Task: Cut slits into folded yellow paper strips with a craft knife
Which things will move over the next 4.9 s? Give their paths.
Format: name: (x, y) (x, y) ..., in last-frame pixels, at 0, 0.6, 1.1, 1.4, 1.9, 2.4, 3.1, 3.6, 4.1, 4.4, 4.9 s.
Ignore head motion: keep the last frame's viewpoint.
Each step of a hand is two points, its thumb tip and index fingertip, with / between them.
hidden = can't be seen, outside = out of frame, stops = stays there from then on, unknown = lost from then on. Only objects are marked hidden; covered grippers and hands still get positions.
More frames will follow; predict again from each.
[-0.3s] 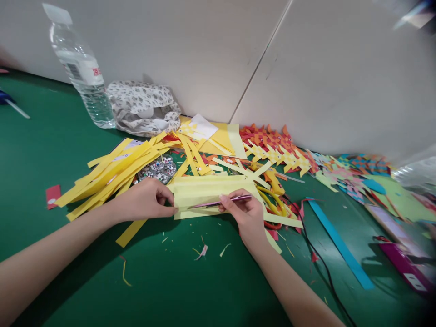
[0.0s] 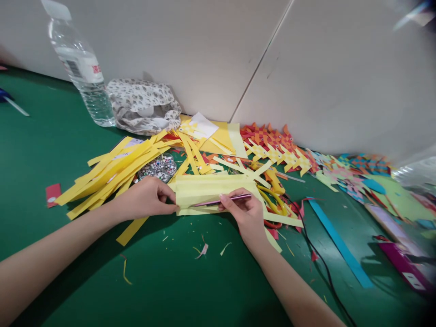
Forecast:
folded pale yellow paper sheet: (213, 192) (213, 193) (214, 193) (215, 193) (215, 192) (216, 179) (206, 149) (216, 189) stops
slim pink craft knife: (221, 201) (222, 201) (226, 201) (231, 201) (238, 198) (246, 200) (274, 195) (222, 202) (214, 203) (214, 202) (222, 199)
left hand: (179, 209)/(171, 212) (178, 209)/(169, 212) (178, 209)/(169, 212) (178, 209)/(169, 212) (178, 209)/(169, 212) (178, 194)/(172, 193) (175, 177)/(167, 179) (178, 209)/(171, 212) (173, 209)/(176, 211) stops
right hand: (220, 196)/(226, 199) (221, 197)/(228, 199) (226, 195)/(233, 199) (229, 194)/(237, 198) (238, 191)/(245, 196) (244, 192)/(248, 197) (267, 187)/(273, 192) (221, 197)/(228, 202) (213, 198)/(220, 202) (212, 198)/(220, 201) (220, 193)/(228, 198)

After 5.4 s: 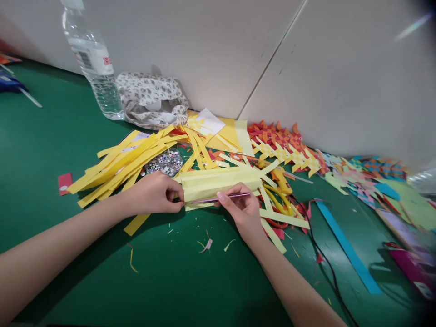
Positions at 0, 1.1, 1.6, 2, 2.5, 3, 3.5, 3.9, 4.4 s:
right hand: (218, 194)/(226, 198) (219, 195)/(227, 198) (221, 194)/(228, 198) (223, 194)/(230, 198) (221, 193)/(228, 197) (220, 194)/(228, 197) (212, 200)/(218, 197) (212, 198)/(215, 201) (212, 200)/(214, 203)

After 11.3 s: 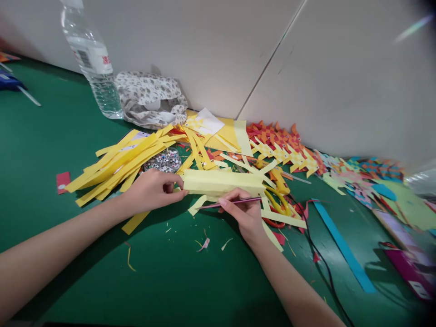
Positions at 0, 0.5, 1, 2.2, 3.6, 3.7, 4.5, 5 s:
folded pale yellow paper sheet: (222, 183) (217, 182) (220, 183) (211, 188) (210, 188) (209, 187) (209, 187) (206, 188)
slim pink craft knife: (230, 203) (252, 198) (247, 206) (231, 200) (239, 200) (241, 201) (234, 203) (243, 199)
left hand: (184, 192)/(178, 195) (180, 187)/(167, 193) (187, 189)/(190, 188) (186, 201)/(189, 194) (186, 202)/(189, 195) (186, 201)/(189, 195) (185, 201)/(189, 194) (180, 200)/(185, 195)
right hand: (220, 199)/(224, 204) (242, 191)/(243, 199) (235, 199)/(236, 207) (221, 196)/(223, 201) (229, 196)/(231, 201) (230, 196)/(231, 202) (225, 199)/(226, 204) (233, 194)/(235, 200)

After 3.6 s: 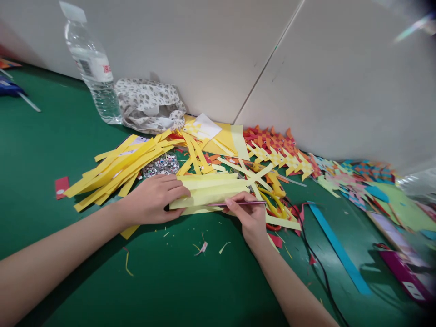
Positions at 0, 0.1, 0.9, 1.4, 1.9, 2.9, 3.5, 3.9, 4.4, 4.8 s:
folded pale yellow paper sheet: (207, 192) (207, 191) (207, 191) (203, 192) (202, 192) (202, 193) (201, 193) (200, 193) (196, 195) (195, 193)

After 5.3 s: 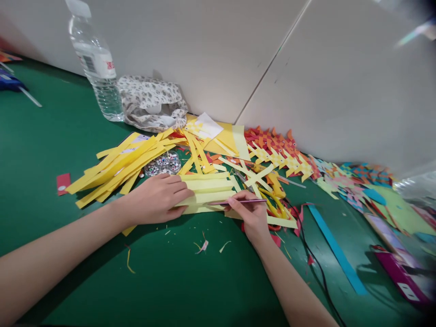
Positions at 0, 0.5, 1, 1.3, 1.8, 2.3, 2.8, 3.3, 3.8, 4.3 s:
slim pink craft knife: (236, 203) (240, 201) (228, 205) (227, 205) (233, 204) (231, 204) (233, 203) (232, 204) (232, 205) (225, 206)
left hand: (186, 204)/(190, 197) (178, 204)/(186, 201) (184, 208)/(182, 201) stops
right hand: (227, 198)/(228, 203) (230, 196)/(232, 202) (219, 202)/(221, 205) (218, 202)/(220, 206) (223, 201)/(225, 204) (223, 201)/(224, 204) (223, 201)/(225, 205) (222, 201)/(224, 205) (222, 201)/(223, 205) (215, 203)/(216, 206)

